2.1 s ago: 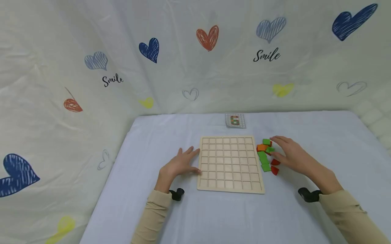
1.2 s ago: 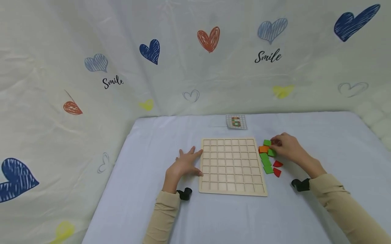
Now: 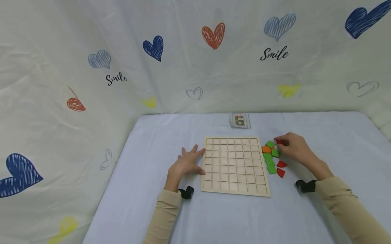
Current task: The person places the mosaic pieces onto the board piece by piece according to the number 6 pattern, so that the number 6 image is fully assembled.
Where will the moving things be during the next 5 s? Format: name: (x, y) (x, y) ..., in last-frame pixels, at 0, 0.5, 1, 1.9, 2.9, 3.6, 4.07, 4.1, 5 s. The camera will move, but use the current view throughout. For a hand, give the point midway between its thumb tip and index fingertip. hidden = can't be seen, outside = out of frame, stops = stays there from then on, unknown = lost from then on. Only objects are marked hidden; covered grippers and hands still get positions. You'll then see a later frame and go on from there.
red quarter-circle tile: (279, 142) (276, 141) (266, 142) (246, 146) (238, 147) stops
right hand: (283, 144) (280, 141) (268, 144) (250, 144) (242, 146) (243, 147) (248, 147) (248, 147) (268, 149)

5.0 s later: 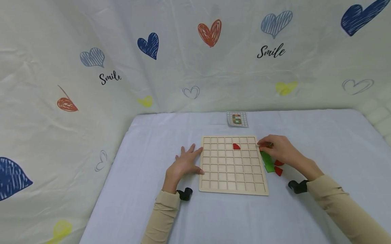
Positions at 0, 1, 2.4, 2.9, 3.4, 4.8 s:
orange square tile: (264, 148) (264, 148) (264, 148) (263, 145) (260, 143) (237, 145)
right hand: (265, 147) (272, 147) (267, 148) (267, 144) (265, 143) (243, 145)

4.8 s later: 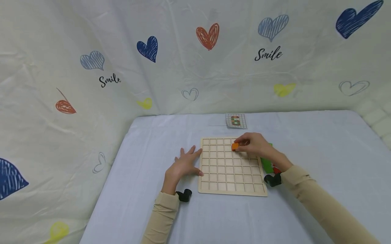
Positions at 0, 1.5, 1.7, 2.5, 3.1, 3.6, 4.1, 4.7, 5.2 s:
red quarter-circle tile: (278, 164) (278, 164) (278, 164) (278, 164) (278, 164) (278, 164) (278, 165) (275, 159) (264, 155)
right hand: (242, 147) (237, 147) (239, 147) (261, 150) (278, 156) (283, 165) (283, 165) (279, 161) (267, 156)

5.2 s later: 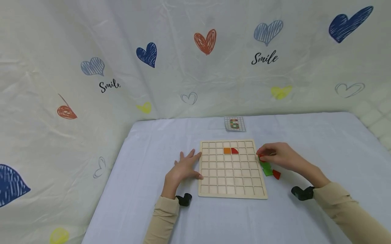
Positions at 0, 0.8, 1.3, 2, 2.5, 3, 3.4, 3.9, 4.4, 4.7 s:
red quarter-circle tile: (262, 157) (238, 153) (227, 152) (219, 152) stops
right hand: (265, 158) (244, 151) (234, 150) (224, 149) (224, 150) (223, 151) (226, 150) (246, 144) (264, 141) (270, 145)

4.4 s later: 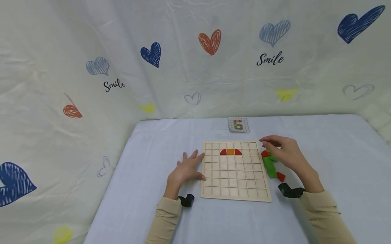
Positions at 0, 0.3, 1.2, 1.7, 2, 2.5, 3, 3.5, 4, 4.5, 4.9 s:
green square tile: (271, 150) (271, 150) (272, 150) (272, 150) (270, 150) (264, 151) (252, 152) (242, 153) (230, 156) (224, 158) (223, 159)
right hand: (268, 143) (275, 147) (274, 151) (275, 150) (276, 150) (270, 151) (259, 152) (249, 154) (236, 156) (230, 159) (229, 159)

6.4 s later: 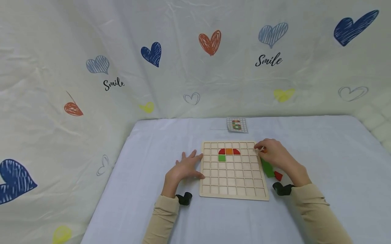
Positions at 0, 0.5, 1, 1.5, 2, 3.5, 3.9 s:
orange square tile: (268, 152) (267, 151) (269, 150) (270, 150) (266, 150) (243, 159) (236, 161)
right hand: (262, 152) (271, 153) (272, 152) (272, 151) (270, 150) (249, 160) (242, 163)

